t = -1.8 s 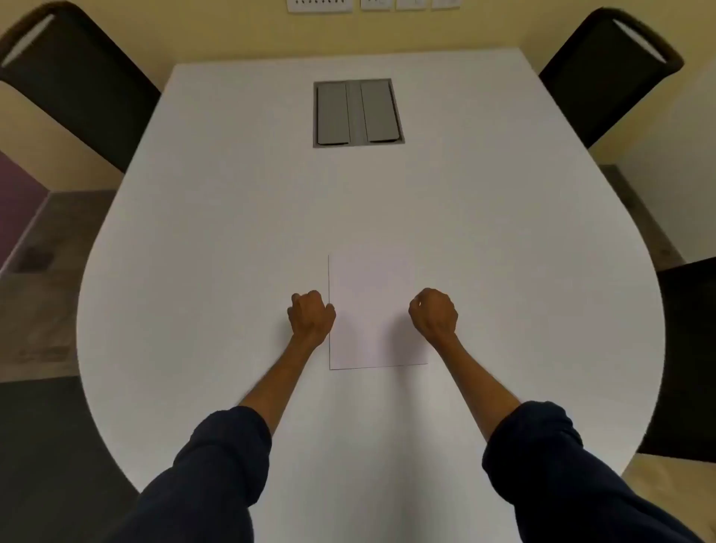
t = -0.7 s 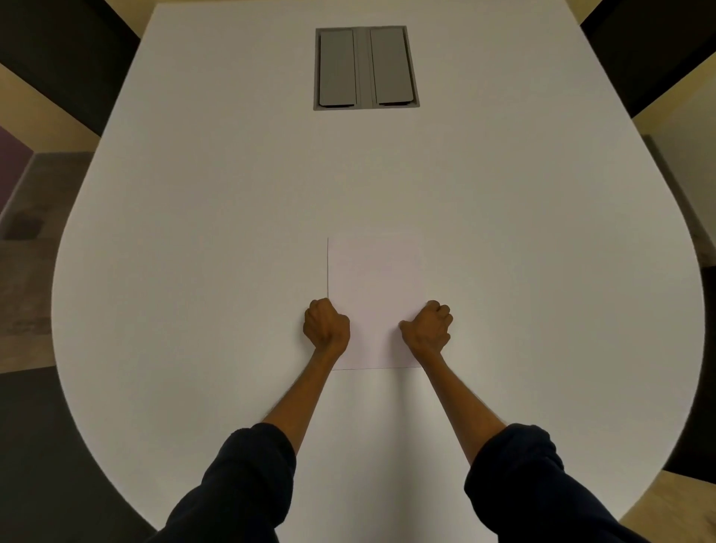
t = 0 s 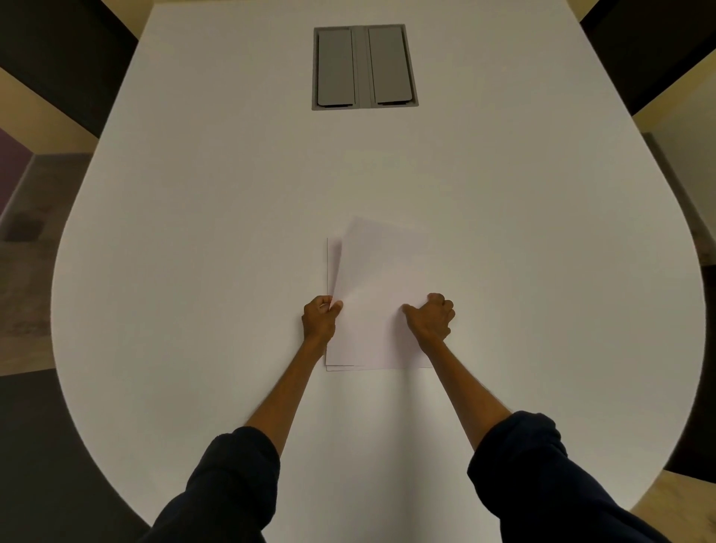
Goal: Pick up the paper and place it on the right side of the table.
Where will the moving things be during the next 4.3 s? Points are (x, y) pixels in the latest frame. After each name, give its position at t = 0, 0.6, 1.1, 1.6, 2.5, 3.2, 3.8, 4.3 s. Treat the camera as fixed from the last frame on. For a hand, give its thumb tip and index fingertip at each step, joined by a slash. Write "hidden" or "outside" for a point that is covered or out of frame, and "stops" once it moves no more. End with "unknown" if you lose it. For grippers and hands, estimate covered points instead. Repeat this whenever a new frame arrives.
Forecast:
white paper sheet: (381, 293) (380, 287) (399, 267) (571, 292) outside outside outside outside
left hand: (339, 304)/(331, 303) (335, 299)/(331, 299) (340, 281)/(336, 298) (460, 290)/(451, 300) outside outside outside outside
right hand: (406, 309)/(430, 300) (423, 297)/(434, 306) (457, 281)/(460, 295) (682, 360)/(650, 357) outside outside outside outside

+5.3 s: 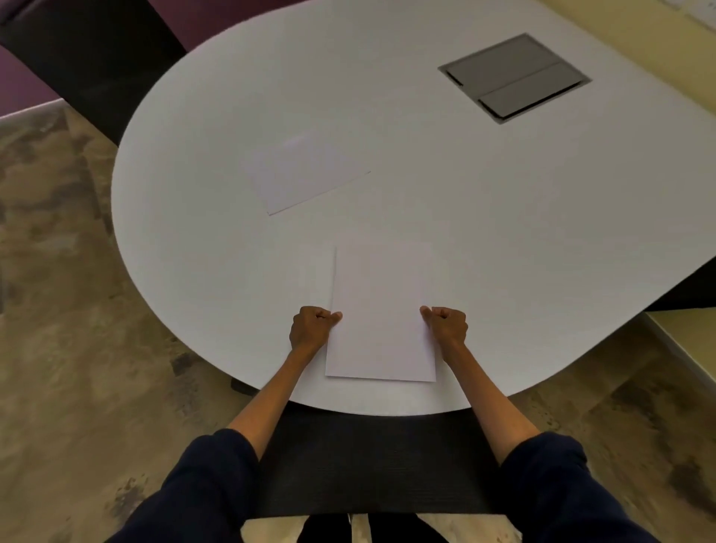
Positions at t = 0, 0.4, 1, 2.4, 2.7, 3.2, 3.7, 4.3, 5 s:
white paper sheet: (381, 309) (379, 311) (365, 307) stops
left hand: (340, 314)/(328, 328) (338, 317)/(329, 324) (344, 320)/(324, 301) (331, 289)/(302, 260) (235, 265)/(187, 236) outside outside outside outside
right hand: (425, 312)/(429, 324) (418, 313)/(422, 317) (412, 310)/(428, 304) (365, 282)/(382, 259) (280, 241)/(293, 216) outside outside outside outside

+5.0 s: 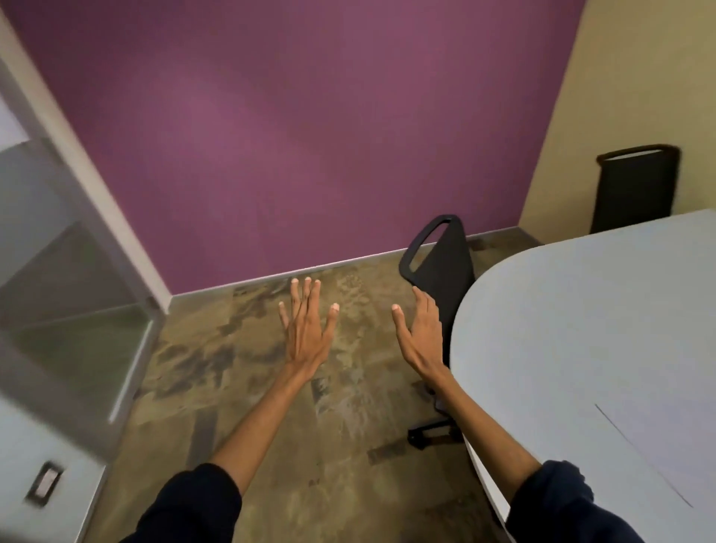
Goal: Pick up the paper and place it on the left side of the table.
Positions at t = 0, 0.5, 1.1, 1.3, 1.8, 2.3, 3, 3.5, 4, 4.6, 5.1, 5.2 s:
white paper sheet: (669, 442) (669, 442) (669, 442) (669, 442) (669, 442) (669, 442) (704, 443) (707, 426) outside outside outside outside
left hand: (333, 306)/(314, 282) (456, 272)/(447, 252) (609, 309)/(609, 307) (639, 331)/(641, 330) (645, 382)/(643, 384) (649, 400)/(637, 394) (644, 398)/(636, 398) (652, 389)/(644, 386) (696, 349)/(690, 350) (706, 365)/(709, 370) outside outside
right hand: (398, 306)/(415, 288) (520, 292)/(545, 288) outside outside outside outside outside outside outside outside outside outside

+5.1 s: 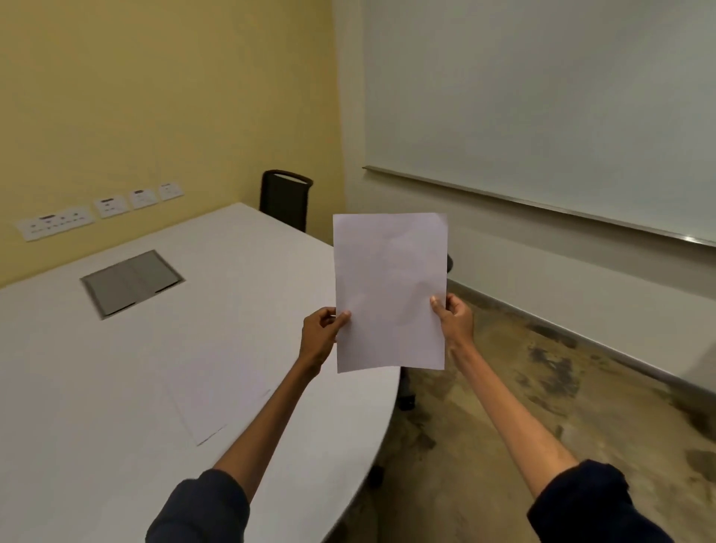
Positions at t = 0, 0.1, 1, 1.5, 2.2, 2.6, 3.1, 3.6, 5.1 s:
white paper sheet: (390, 291) (419, 284) (528, 212) (495, 180) (427, 150) (373, 145) (321, 143) (280, 144) (245, 214)
left hand: (347, 313)/(347, 317) (377, 301)/(376, 306) (493, 225)/(488, 238) (467, 196)/(468, 200) (411, 165)/(411, 169) (361, 160)/(362, 166) (313, 157)/(314, 162) (277, 159)/(280, 165) (258, 231)/(264, 225)
right hand: (431, 300)/(430, 299) (461, 295)/(458, 294) (559, 222)/(556, 222) (516, 185)/(517, 187) (440, 150)/(440, 153) (383, 146)/(383, 149) (327, 144)/(328, 147) (281, 146)/(283, 145) (238, 223)/(238, 225)

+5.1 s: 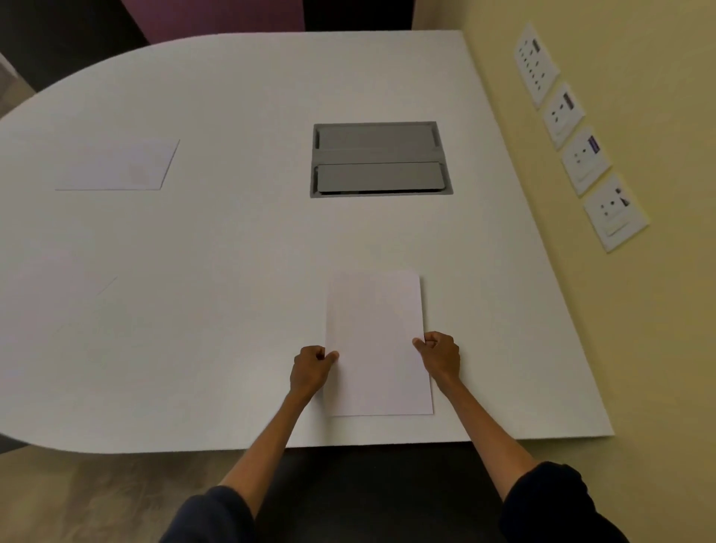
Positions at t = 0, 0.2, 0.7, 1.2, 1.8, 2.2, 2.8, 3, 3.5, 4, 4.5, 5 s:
left hand: (335, 354)/(319, 366) (335, 353)/(322, 364) (345, 350)/(319, 337) (352, 387)/(335, 323) (351, 385)/(335, 321) (342, 342)/(318, 303) (78, 360)/outside outside unknown
right hand: (416, 340)/(420, 344) (414, 339)/(419, 342) (415, 340)/(429, 331) (389, 366)/(402, 313) (388, 365)/(402, 312) (377, 326)/(390, 298) (140, 306)/(166, 247) outside outside unknown

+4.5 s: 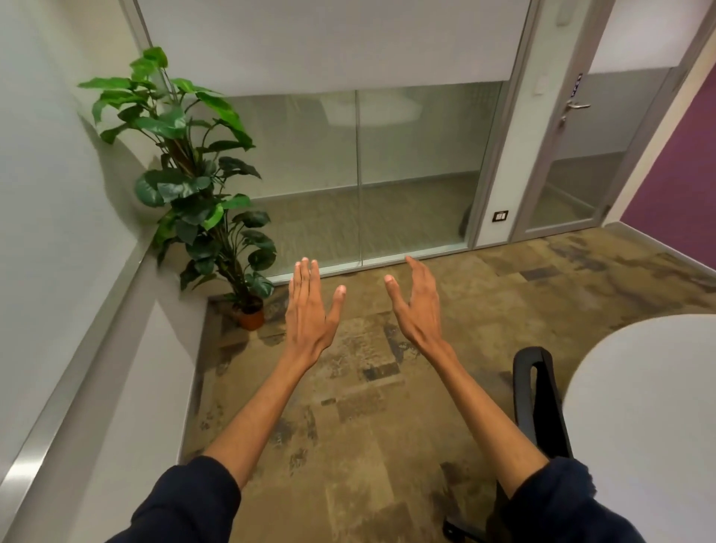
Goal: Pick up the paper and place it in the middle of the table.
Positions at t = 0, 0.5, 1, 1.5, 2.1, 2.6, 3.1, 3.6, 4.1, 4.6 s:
left hand: (340, 287)/(311, 260) (373, 200)/(357, 182) (447, 166)/(437, 153) (545, 149)/(540, 139) (664, 162)/(675, 155) outside outside outside outside outside
right hand: (389, 275)/(408, 254) (411, 190)/(423, 184) (482, 159)/(490, 158) (582, 152)/(594, 153) (699, 171)/outside outside outside outside outside outside

